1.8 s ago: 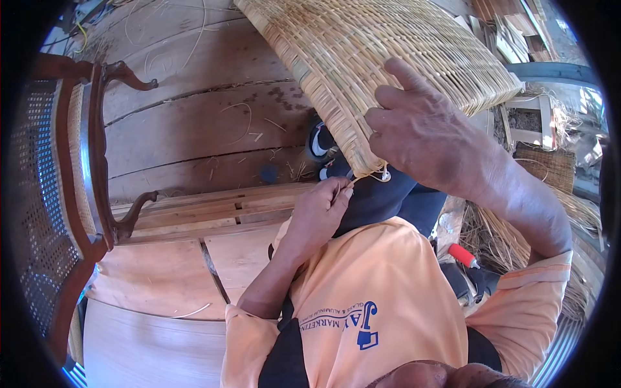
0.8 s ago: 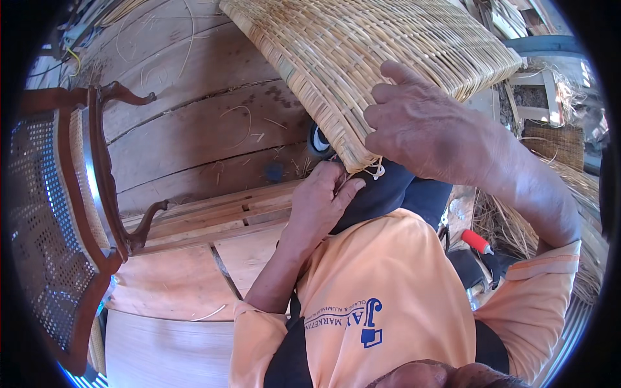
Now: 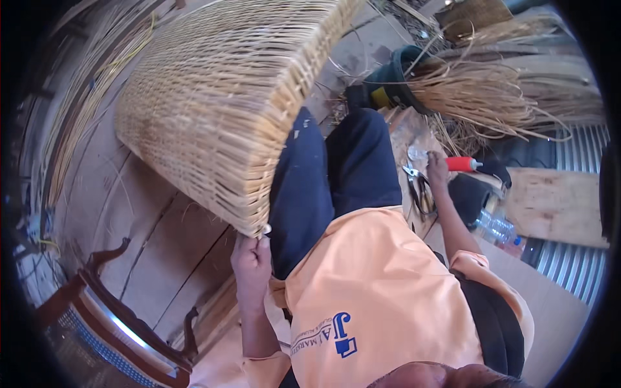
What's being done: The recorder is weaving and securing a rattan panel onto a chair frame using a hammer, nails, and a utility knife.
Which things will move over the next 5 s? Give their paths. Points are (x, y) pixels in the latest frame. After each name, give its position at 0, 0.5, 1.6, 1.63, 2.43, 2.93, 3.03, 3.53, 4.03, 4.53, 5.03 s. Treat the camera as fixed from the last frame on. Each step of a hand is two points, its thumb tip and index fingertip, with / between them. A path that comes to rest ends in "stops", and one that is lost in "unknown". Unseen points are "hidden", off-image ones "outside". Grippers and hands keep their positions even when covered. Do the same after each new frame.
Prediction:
woven rattan panel: (223, 102) (232, 96) (198, 115) (198, 112) (212, 93) (198, 89) (193, 89) (194, 89) (203, 91) stops
hammer with blue grip: hidden hidden hidden hidden hidden (320, 172) (297, 187) (267, 206) (284, 201) (273, 190) (256, 151)
short rattan strand end: (264, 231) (267, 222) hidden hidden (216, 245) (217, 242) (218, 245) (220, 241) (222, 241) (220, 244) (227, 242)
left hand: (263, 238)/(263, 229) (269, 225)/(265, 219) (226, 234)/(229, 240) (222, 234)/(226, 239) (218, 249)/(228, 248) (220, 254)/(228, 252) (221, 254)/(231, 251) (226, 247)/(239, 248) (226, 249)/(240, 253) (224, 253)/(239, 257) (240, 254)/(247, 255)
right hand: (427, 156)/(428, 153) (301, 217)/(260, 204) (415, 158)/(411, 153) (416, 164)/(413, 159) (408, 201)/(408, 194) (352, 178)/(345, 160) (330, 181)/(327, 161) (287, 205)/(287, 165) (288, 194)/(296, 158) (286, 184)/(294, 146) (290, 160)/(298, 131)

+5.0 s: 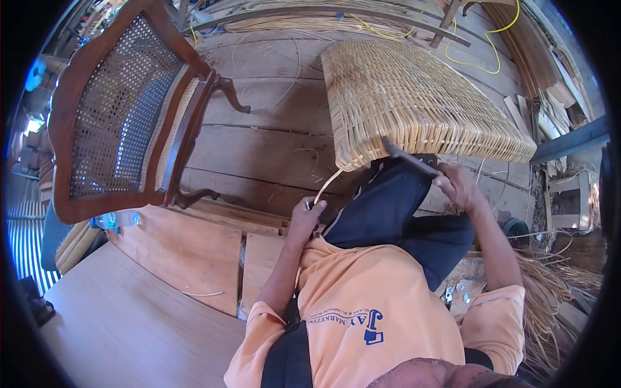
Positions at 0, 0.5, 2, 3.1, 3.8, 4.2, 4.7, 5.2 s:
woven rattan panel: (409, 105) (422, 103) stops
hammer with blue grip: (415, 162) (474, 227) (484, 197) (505, 203) (506, 210) (510, 212) (499, 214) (511, 217)
small knife with dark handle: hidden (314, 220) (338, 233) (353, 174) (352, 177) (360, 166) (365, 164) (368, 189)
left hand: (321, 200)/(320, 207) (316, 181)/(325, 193) (355, 211)/(358, 215) (375, 169)/(365, 174) (371, 170)/(362, 176) (384, 161)/(374, 169) (384, 158)/(374, 167) (375, 190)/(367, 198)
right hand: (429, 183)/(439, 180) (448, 216)/(432, 219) (430, 207)/(432, 209) (434, 197)/(437, 188) (433, 198)/(436, 189) (440, 199)/(443, 190) (438, 193)/(440, 186) (444, 204)/(449, 193)

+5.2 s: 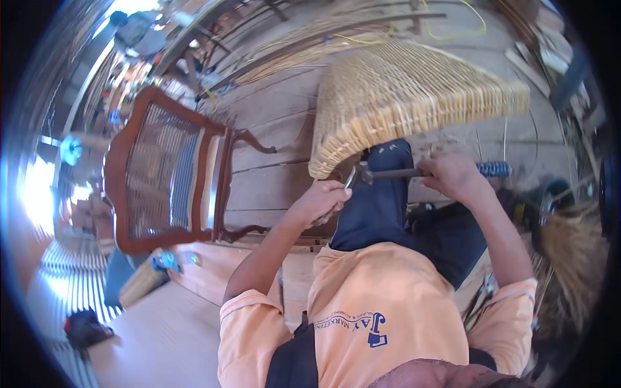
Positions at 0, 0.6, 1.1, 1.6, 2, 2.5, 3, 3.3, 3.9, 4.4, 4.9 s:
woven rattan panel: (398, 97) (398, 97) (398, 97) (398, 97) (398, 97) (398, 97) (405, 90) (399, 94) (382, 109) (373, 115) (368, 121)
hammer with blue grip: (412, 173) (391, 170) (395, 173) (377, 183) (439, 183) (463, 244) (470, 281) (456, 294) (456, 294) hidden hidden
small knife with dark handle: (342, 192) (327, 182) (337, 186) (321, 184) (275, 195) (299, 178) (307, 184) (311, 188) (322, 195) (330, 204) (335, 205)
black-handled scissors: hidden hidden hidden hidden hidden hidden (463, 306) (470, 307) (485, 307) (369, 201) (355, 195)
short rattan strand end: (312, 200) (312, 200) (312, 200) (312, 200) (312, 200) (312, 200) (321, 206) (324, 201) (332, 190) (332, 193) (336, 193)
left hand: (348, 192)/(344, 201) (344, 168)/(342, 177) (343, 188)/(338, 197) (331, 180)/(329, 189) (282, 182)/(283, 183) (305, 171)/(313, 183) (318, 178)/(318, 183) (315, 182)/(315, 186) (337, 198)/(340, 197) (342, 203)/(347, 205) (346, 203)/(351, 205)
right hand: (425, 185)/(428, 173) (415, 170)/(417, 160) (417, 170)/(418, 159) (401, 175)/(402, 164) (425, 184)/(431, 185) (438, 216)/(441, 220) (445, 277)/(446, 279) (458, 289)/(465, 289) (479, 307)/(488, 302) (380, 218)/(404, 218) (366, 213)/(395, 211)

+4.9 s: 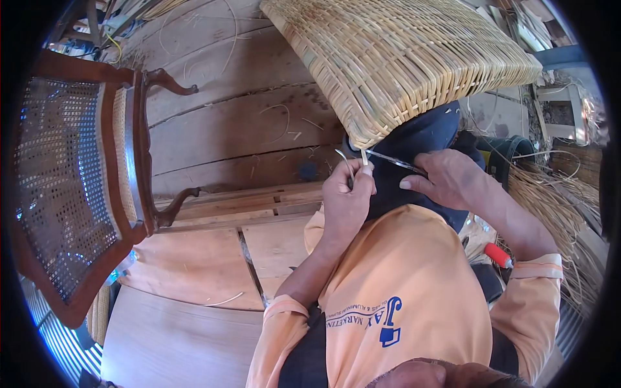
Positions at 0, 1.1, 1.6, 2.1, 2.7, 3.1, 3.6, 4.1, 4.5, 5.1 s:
woven rattan panel: (388, 53) (399, 57) (418, 44) (402, 45) (387, 42) (384, 46) (396, 43) (415, 32) (422, 30) (469, 40)
hammer with blue grip: hidden hidden hidden (474, 227) (413, 160) (406, 161) (473, 146) (472, 160) (461, 113) (465, 120)
small knife with dark handle: (347, 170) (328, 163) (314, 137) (307, 123) (317, 130) (318, 129) (327, 133) (358, 104) (385, 79) (427, 43)
black-handled scissors: (403, 165) (490, 196) (465, 253) hidden hidden hidden hidden hidden hidden hidden
short rattan strand end: (365, 158) (336, 144) (325, 111) hidden hidden hidden hidden hidden hidden hidden
left hand: (367, 167)/(370, 169) (346, 162)/(327, 137) (336, 141)/(309, 101) (311, 111)/(322, 124) (331, 111)/(332, 119) (330, 111)/(335, 117) (350, 132)/(331, 124) (312, 133)/(304, 123) (295, 131)/(294, 132) (440, 74)/(407, 32)
right hand: (403, 183)/(429, 177) (492, 180)/(485, 183) (450, 249)/(457, 249) (465, 234)/(464, 234) (424, 169)/(442, 157) (415, 172)/(435, 152) (467, 169)/(468, 174) (469, 175)/(467, 181) (443, 124)/(436, 128) (441, 130)/(428, 135)

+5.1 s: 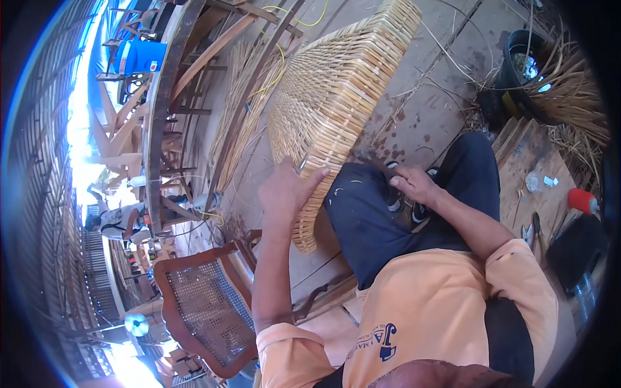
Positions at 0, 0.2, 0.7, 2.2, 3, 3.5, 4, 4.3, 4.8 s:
woven rattan panel: (325, 107) (328, 107) (329, 107) (294, 126) (290, 135) (288, 137) (297, 124) (312, 113) (288, 62)
hammer with blue grip: (380, 169) (375, 173) (370, 172) (355, 182) (301, 117) (315, 142) (401, 220) (525, 172) (527, 220)
small knife with dark handle: (302, 165) (304, 165) (307, 167) (314, 156) (299, 136) (298, 143) (418, 175) hidden hidden
left hand: (324, 173)/(291, 170) (324, 170)/(293, 174) (324, 169)/(295, 176) (322, 167)/(312, 141) (305, 156)/(299, 120) (302, 159)/(297, 129) (424, 177)/(427, 160) (370, 136)/(349, 100) (284, 114)/(265, 72)
right hand: (389, 181)/(397, 183) (384, 188)/(393, 185) (378, 183)/(389, 182) (393, 174)/(395, 183) (334, 116)/(350, 104) (363, 134)/(374, 118) (432, 204)/(426, 193) (520, 179)/(525, 172) (513, 235)/(520, 229)

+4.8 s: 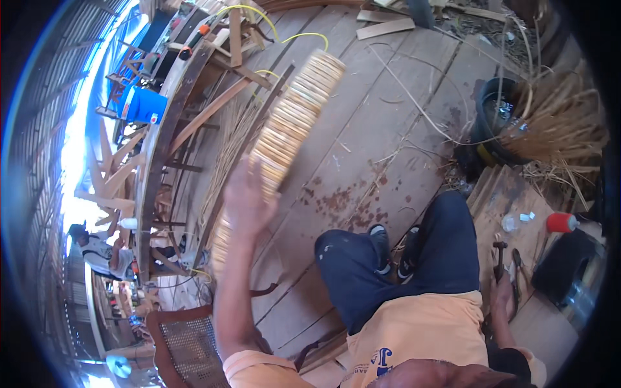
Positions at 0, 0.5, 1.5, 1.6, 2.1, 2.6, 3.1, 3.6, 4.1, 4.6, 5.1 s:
woven rattan panel: (277, 145) (213, 150) (309, 200) (304, 211) (267, 225) (248, 174) (244, 155) (298, 172) (311, 169) (300, 182) (329, 181)
hammer with blue grip: (500, 267) (483, 261) stops
small knife with dark handle: hidden hidden (406, 166) (403, 179) (396, 135) (350, 68) (377, 194) (412, 148) (453, 133) (505, 174) (376, 253)
left hand: (273, 195)/(256, 158) (184, 153)/(160, 135) (332, 252)/(309, 229) (326, 265)/(301, 242) (199, 356)/(184, 345) (184, 334)/(182, 299) (135, 220)/(113, 189) (344, 283)/(302, 248) (428, 237)/(428, 217) (439, 289)/(442, 265) (264, 264)/(263, 258)
right hand: (493, 278)/(500, 271) (508, 275)/(512, 271) (406, 150)/(385, 144) (406, 159)/(386, 153) (366, 125)/(361, 102) (332, 69)/(329, 63) (366, 201)/(363, 196) (401, 144)/(402, 142) (437, 130)/(437, 136) (496, 182)/(494, 178) (378, 270)/(380, 244)

